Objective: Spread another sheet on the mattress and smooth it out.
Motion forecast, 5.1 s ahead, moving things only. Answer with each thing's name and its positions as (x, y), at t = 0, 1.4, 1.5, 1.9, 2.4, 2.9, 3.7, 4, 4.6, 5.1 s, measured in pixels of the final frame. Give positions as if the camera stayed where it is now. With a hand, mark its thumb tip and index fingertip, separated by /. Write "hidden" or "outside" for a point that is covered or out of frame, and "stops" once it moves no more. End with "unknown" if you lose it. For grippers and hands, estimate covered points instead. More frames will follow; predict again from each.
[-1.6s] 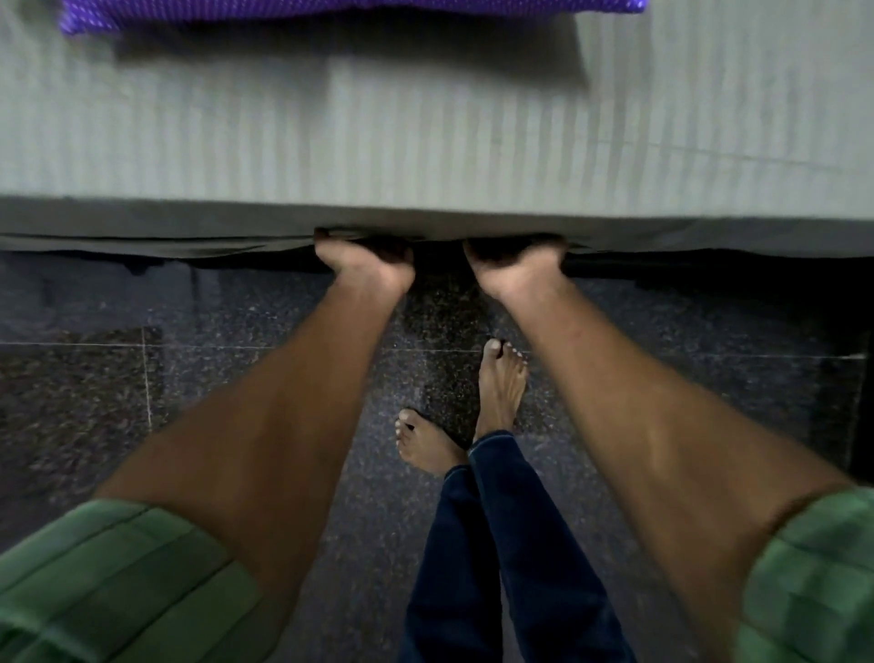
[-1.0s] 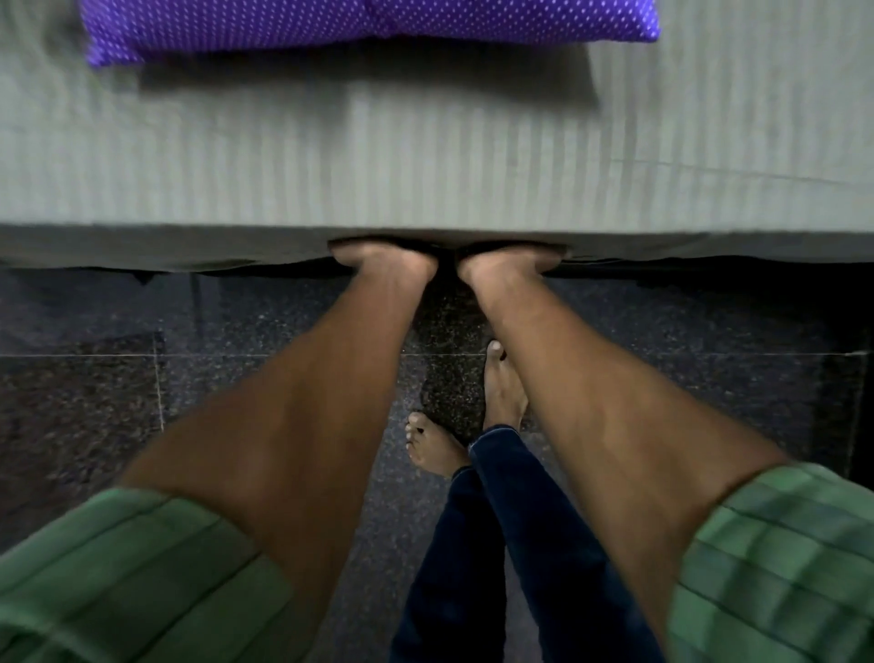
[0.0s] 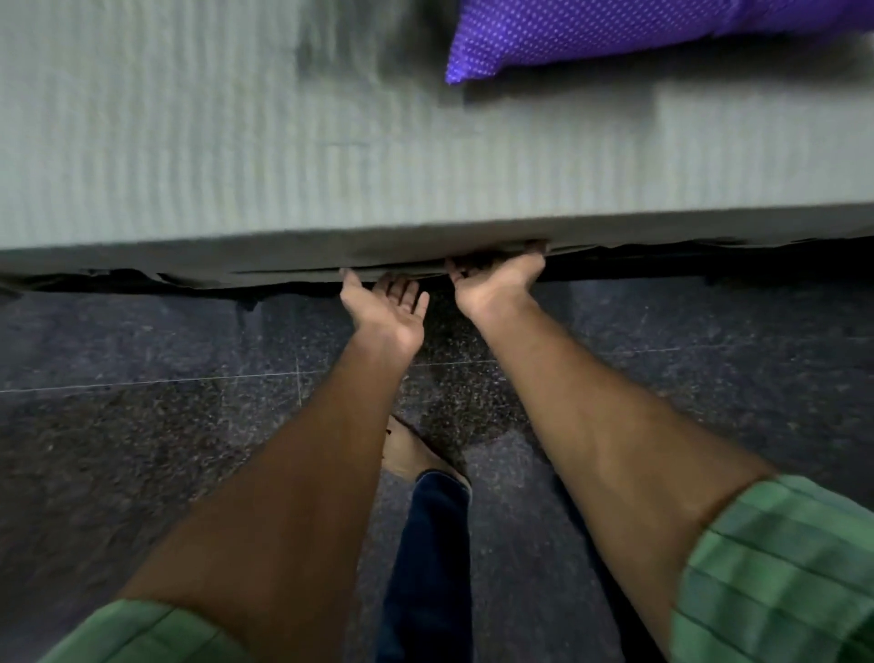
pale striped bed sheet: (410, 150) (243, 174) (225, 171) (188, 157) (60, 98) outside outside outside outside outside
left hand: (350, 266)/(398, 272) (129, 297)/(210, 275) (103, 291)/(187, 271) (105, 259)/(174, 246) outside/(15, 320) outside outside outside outside outside
right hand: (541, 229)/(493, 219) (351, 264)/(306, 264) (319, 255)/(286, 254) (274, 252)/(250, 236) outside outside outside outside outside outside

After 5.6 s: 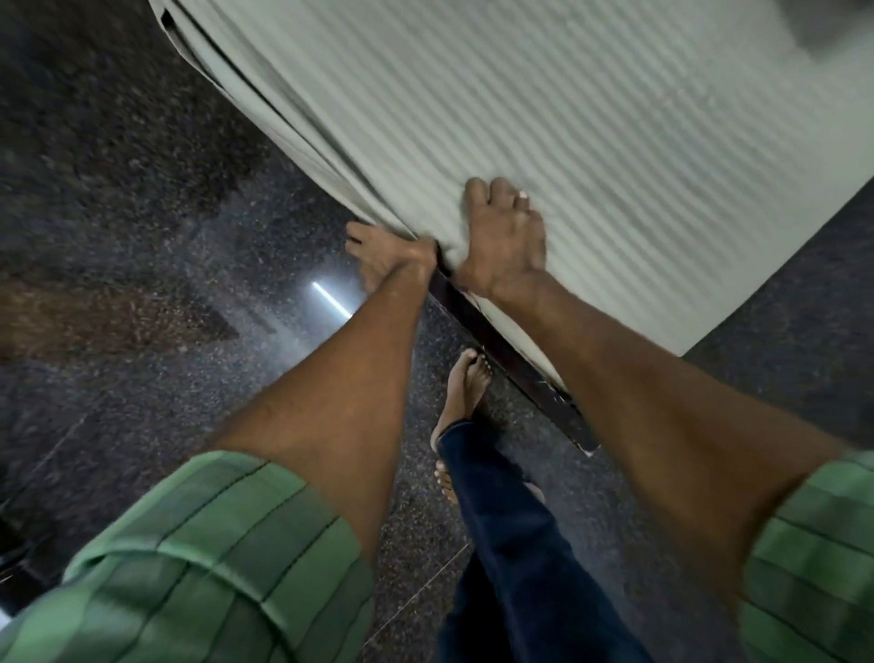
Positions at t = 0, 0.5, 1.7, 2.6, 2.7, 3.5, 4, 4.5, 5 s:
pale striped bed sheet: (560, 130) (533, 117) (497, 99) (449, 77) (455, 61) (425, 27) (413, 7) outside outside
left hand: (431, 238)/(367, 229) (406, 223)/(353, 199) (360, 165)/(317, 167) (351, 155)/(304, 150) (348, 147)/(296, 149) (296, 94)/(236, 93) (244, 41)/(190, 44) (224, 55)/(177, 53) (215, 16)/(172, 23)
right hand: (455, 275)/(478, 203) (461, 286)/(482, 174) (405, 231)/(398, 219) (361, 185)/(380, 178) (345, 180)/(374, 149) (296, 122)/(332, 71) (287, 103)/(339, 54) (252, 60)/outside outside

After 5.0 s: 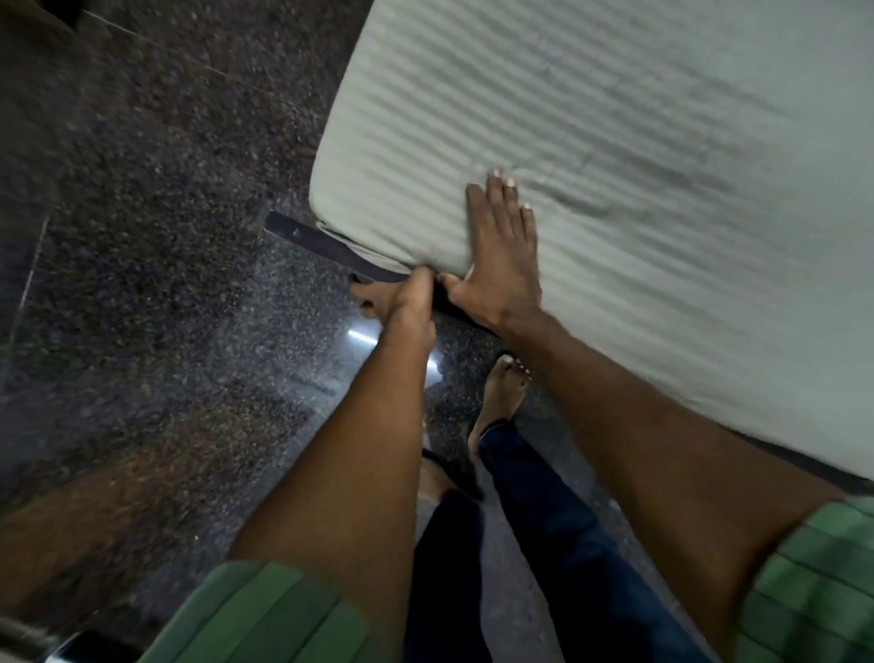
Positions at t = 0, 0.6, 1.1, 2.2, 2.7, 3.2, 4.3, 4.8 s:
pale striped bed sheet: (615, 191) (609, 146) (603, 110) outside (501, 44) (489, 63) (499, 13) (511, 12)
left hand: (432, 268)/(366, 275) (359, 218)/(282, 189) (298, 169)/(302, 152) outside outside outside outside outside
right hand: (437, 274)/(482, 185) (396, 236)/(459, 166) (316, 200)/(325, 178) outside (312, 15)/(336, 20) (345, 89)/(363, 89) (379, 53)/(393, 43) (392, 59)/(405, 59)

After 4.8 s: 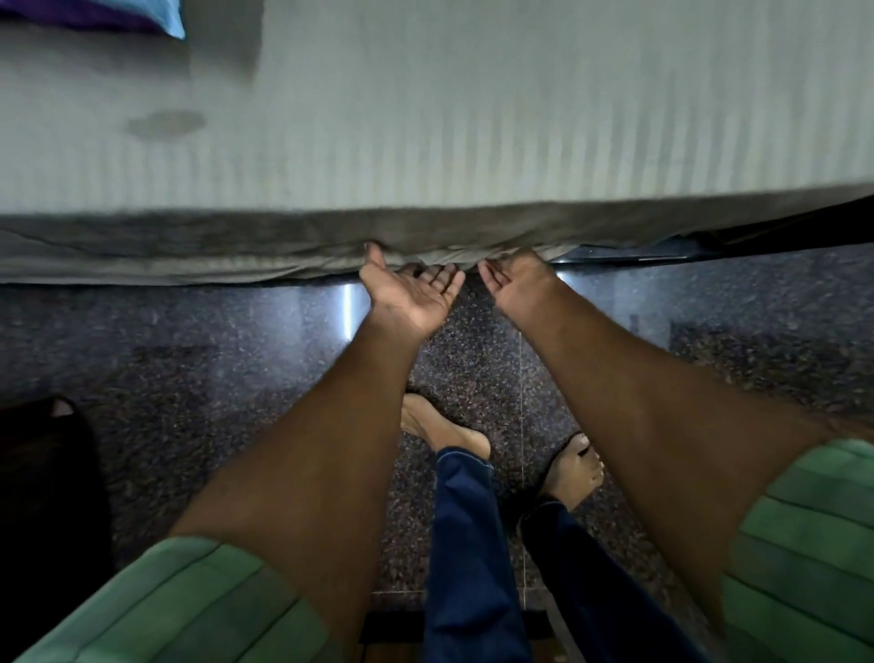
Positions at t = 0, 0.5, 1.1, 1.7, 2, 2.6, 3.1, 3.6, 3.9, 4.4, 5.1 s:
pale striped bed sheet: (437, 130) (434, 124) (435, 123) (404, 133) (355, 124) (225, 145) (217, 143) (197, 142) (193, 144) (175, 136) (178, 135)
left hand: (376, 239)/(430, 257) (352, 244)/(391, 240) (372, 239)/(419, 237) (312, 239)/(388, 234) (221, 276)/(295, 264) (120, 249)/(196, 263) (144, 270)/(184, 286) (129, 252)/(185, 258) (115, 258)/(192, 252) (106, 237)/(165, 230) (123, 235)/(191, 224)
right hand: (519, 259)/(500, 253) (501, 256)/(504, 254) (541, 213)/(501, 198) (538, 224)/(508, 217) (435, 256)/(394, 266) (294, 248)/(285, 249) (288, 252)/(289, 256) (284, 249)/(264, 239) (283, 242)/(264, 243) (313, 228)/(274, 221) (325, 226)/(277, 219)

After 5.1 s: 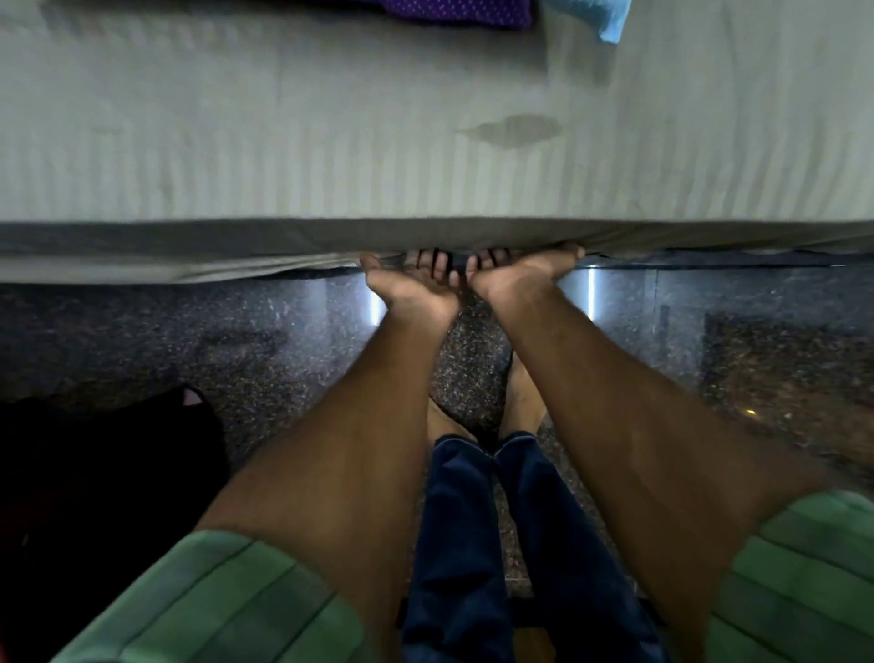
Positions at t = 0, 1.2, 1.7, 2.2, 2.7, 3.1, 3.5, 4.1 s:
pale striped bed sheet: (437, 137) (255, 153) (208, 149) (177, 147) (50, 142) outside outside outside
left hand: (368, 238)/(426, 227) (139, 271)/(205, 285) (115, 248)/(193, 246) (106, 271)/(177, 267) outside/(58, 252) outside outside outside
right hand: (574, 233)/(506, 223) (299, 257)/(292, 252) (308, 239)/(295, 224) (316, 273)/(277, 261) (150, 248)/(126, 249) (146, 242)/(111, 226) (127, 241)/(90, 230) (20, 238)/(5, 246)

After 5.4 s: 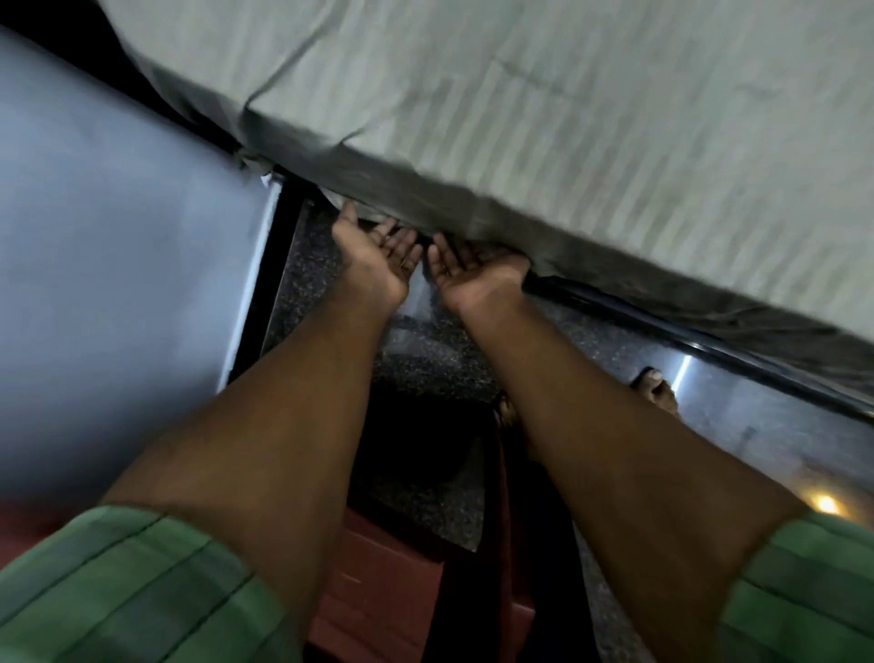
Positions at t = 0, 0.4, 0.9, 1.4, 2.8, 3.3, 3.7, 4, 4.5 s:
pale striped bed sheet: (546, 144) (531, 133) (528, 118) (493, 109) (497, 95) outside outside outside outside
left hand: (351, 199)/(404, 219) (339, 177)/(412, 185) (281, 195)/(348, 196) (232, 203)/(294, 190) (240, 123)/(273, 168) (200, 68)/(209, 91) outside outside outside
right hand: (497, 247)/(465, 226) (487, 221)/(460, 207) (429, 227)/(401, 231) (393, 235)/(374, 238) (366, 225)/(356, 223) (287, 80)/(273, 81) (251, 2)/outside outside outside

